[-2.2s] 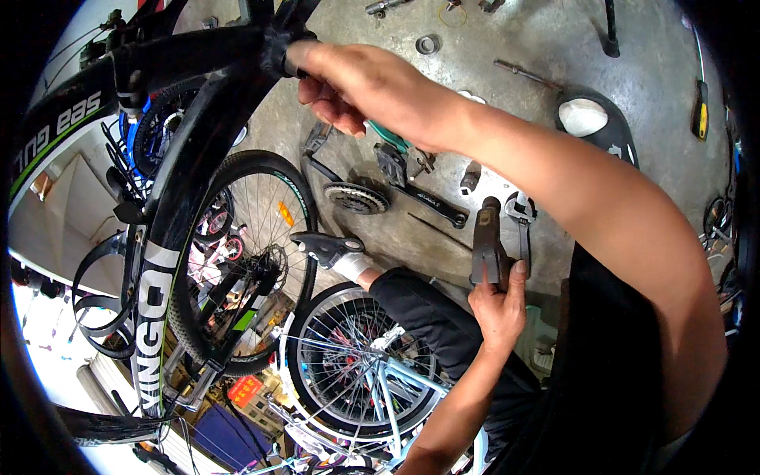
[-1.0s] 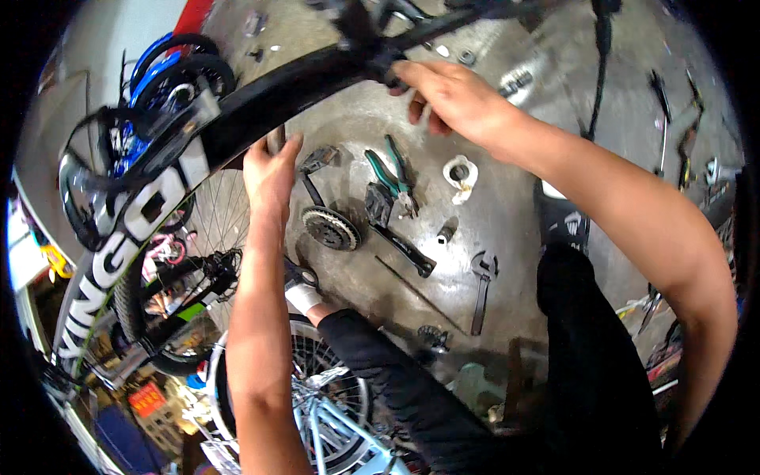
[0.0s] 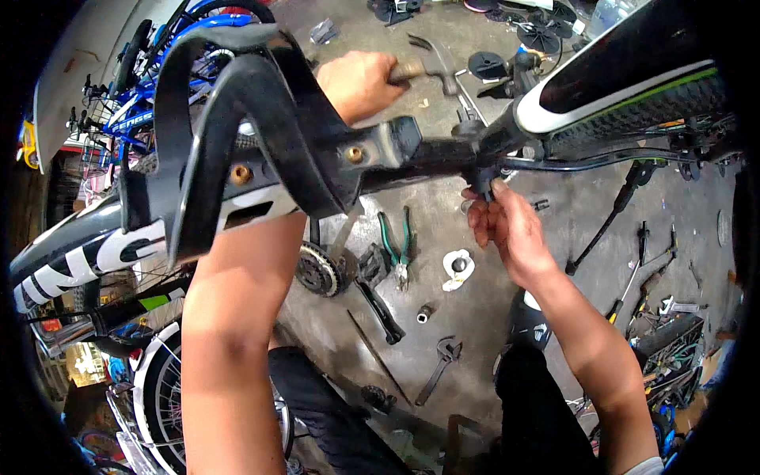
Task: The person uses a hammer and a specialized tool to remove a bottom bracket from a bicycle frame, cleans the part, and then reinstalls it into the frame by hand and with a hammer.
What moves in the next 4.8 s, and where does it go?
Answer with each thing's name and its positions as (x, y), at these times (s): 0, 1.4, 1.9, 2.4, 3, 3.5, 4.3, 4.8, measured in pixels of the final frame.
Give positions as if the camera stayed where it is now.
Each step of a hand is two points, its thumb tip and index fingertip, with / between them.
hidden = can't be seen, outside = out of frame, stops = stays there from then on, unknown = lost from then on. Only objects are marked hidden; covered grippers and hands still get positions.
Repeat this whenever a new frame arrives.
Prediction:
claw hammer with wooden handle: (416, 70) (369, 49) (410, 81) (366, 62) (355, 64) (400, 77) (385, 68) (359, 57)
dark metal bottom bracket cup: (483, 185) (476, 183) (480, 186) (476, 196) (484, 232) (483, 227) (490, 235) (486, 236)
left hand: (405, 88)/(386, 78) (376, 71)/(351, 69) (401, 98)/(381, 82) (377, 78)/(354, 69) (366, 77)/(354, 65) (391, 89)/(381, 70) (394, 82)/(379, 64) (370, 73)/(345, 64)
right hand: (497, 184)/(466, 200) (491, 183)/(459, 197) (494, 186)/(465, 205) (489, 194)/(461, 215) (490, 218)/(464, 211) (485, 203)/(463, 210) (488, 199)/(471, 219) (483, 201)/(468, 221)

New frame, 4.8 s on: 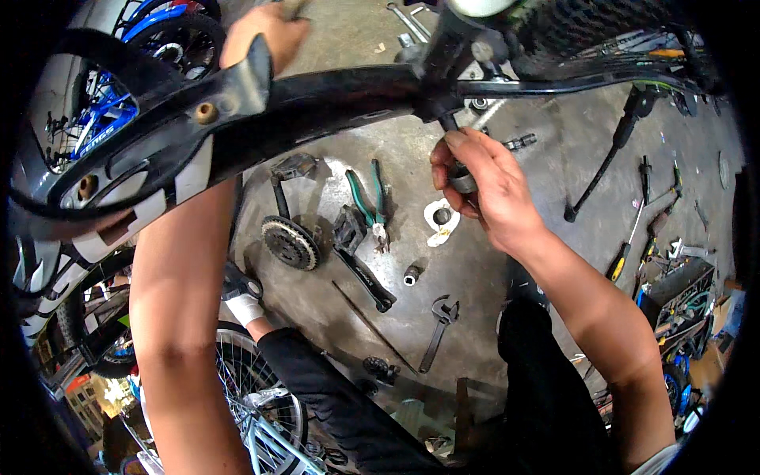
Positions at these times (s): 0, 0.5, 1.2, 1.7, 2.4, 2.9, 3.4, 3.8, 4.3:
claw hammer with wooden handle: (292, 7) (332, 12) (361, 18) (308, 12) (336, 12) (302, 16) (272, 22) (250, 28) (386, 318)
bottom bracket cartridge with spindle: (436, 93) (437, 93) (442, 99) (444, 100) (449, 98) (437, 105) (447, 107) (451, 129) (445, 136)
dark metal bottom bracket cup: (462, 179) (460, 175) (463, 182) (466, 180) (471, 180) (458, 188) (465, 183) (474, 199) (464, 213)
left hand: (306, 20)/(278, 18) (333, 35)/(316, 20) (349, 42)/(333, 23) (325, 16)/(304, 5) (336, 26)/(318, 6) (280, 7)/(261, 4) (319, 21)/(306, 5) (274, 34)/(257, 37) (403, 330)/(392, 332)
right hand: (453, 136)/(438, 163) (451, 137)/(437, 164) (461, 132)/(443, 161) (461, 134)/(441, 163) (460, 143)/(444, 167) (452, 143)/(435, 168) (456, 141)/(440, 163) (463, 159)/(453, 184) (459, 170)/(446, 192)

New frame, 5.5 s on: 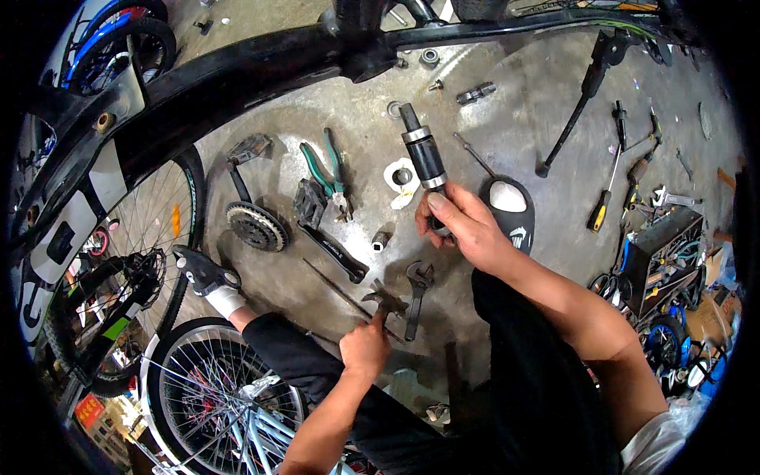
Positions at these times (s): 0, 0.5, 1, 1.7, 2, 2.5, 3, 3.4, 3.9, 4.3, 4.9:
bottom bracket cartridge with spindle: (425, 158) (422, 159) (417, 166) (402, 201) (407, 207) (406, 210) (405, 211) (410, 206) (409, 206) (406, 209) (412, 200)
dark metal bottom bracket cup: (438, 224) hidden hidden hidden hidden hidden hidden hidden hidden (444, 252) (449, 253)
left hand: (383, 334)/(381, 313) (378, 325)/(377, 312) (372, 335)/(373, 314) (360, 216)/(373, 196) (373, 212)/(367, 185) (378, 214)/(363, 180) (379, 216)/(371, 179) (383, 212)/(373, 176) (409, 223)/(408, 199) (408, 219)/(415, 202) (405, 208)/(426, 202)
right hand: (431, 194)/(419, 209) (432, 197)/(437, 206) (432, 205)/(445, 209) (428, 230)/(449, 220) (434, 233)/(452, 222) (431, 234)/(448, 219) (428, 239)/(446, 219) (434, 231)/(448, 213) (434, 226)/(430, 234) (432, 233)/(421, 244) (436, 229)/(424, 248)

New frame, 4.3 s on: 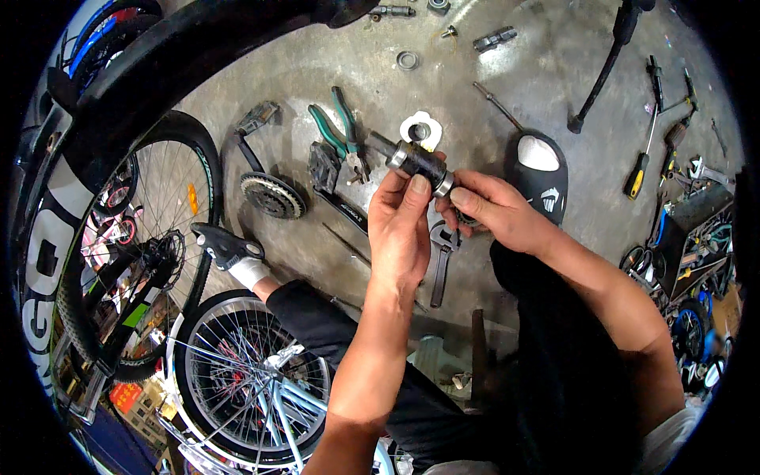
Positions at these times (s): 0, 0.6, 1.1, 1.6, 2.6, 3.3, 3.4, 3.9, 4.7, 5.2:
bottom bracket cartridge with spindle: (423, 167) (428, 157) (437, 155) (446, 157) (482, 146) (443, 130) (443, 130) (453, 132) (451, 160) (451, 159)
dark metal bottom bracket cup: (467, 216) (472, 218) (481, 218) (487, 220) (498, 175) hidden hidden hidden (465, 163) (463, 160)
left hand: (422, 180)/(432, 160) (418, 166)/(444, 160) (423, 160)/(451, 157) (435, 166)/(466, 167) (454, 252)/(457, 248) (433, 184)/(411, 165) (421, 176)/(401, 161) (445, 158)/(431, 160) (449, 170)/(439, 165) (450, 170)/(438, 162)
right hand: (451, 195)/(441, 207) (456, 189)/(444, 211) (469, 179)/(456, 215) (477, 177)/(470, 214) (484, 145)/(484, 164) (497, 129)/(499, 126) (482, 129)/(480, 119) (474, 114)/(456, 97) (456, 172)/(450, 139) (458, 170)/(452, 143)

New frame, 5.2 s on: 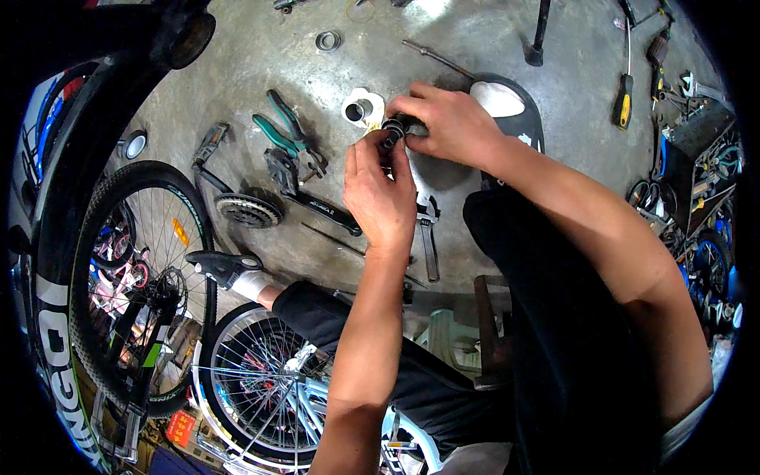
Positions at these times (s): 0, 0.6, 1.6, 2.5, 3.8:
claw hammer with wooden handle: (371, 276) (371, 276) (371, 276) (373, 270) (366, 181)
left hand: (398, 143)/(383, 138) (397, 143)/(380, 137) (436, 255)/(416, 253) (382, 288)/(363, 284) (396, 189)/(377, 192)

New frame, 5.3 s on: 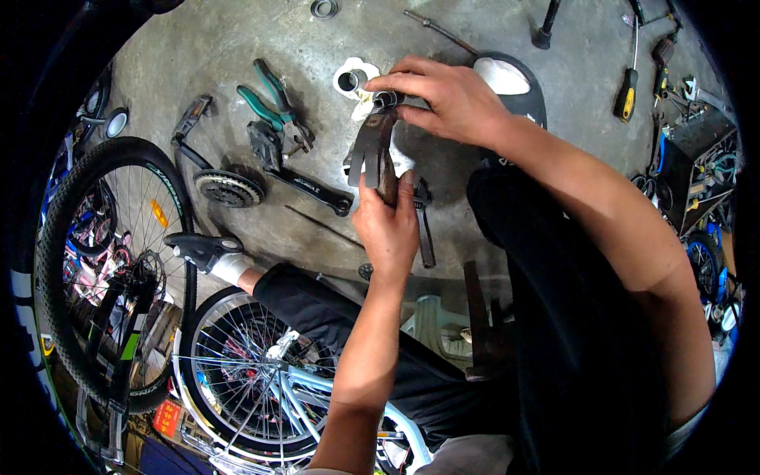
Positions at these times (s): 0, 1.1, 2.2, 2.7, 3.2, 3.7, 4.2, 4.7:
claw hammer with wooden handle: (378, 160) (350, 159) (345, 148) (364, 134) (349, 150) (362, 133) (349, 148) (374, 150)
left hand: (407, 172)/(385, 173) (386, 156)/(365, 162) (389, 150)/(363, 154) (391, 151)/(362, 146) (393, 155)/(366, 158) (393, 150)/(365, 151) (387, 163)/(364, 167) (409, 167)/(390, 176)

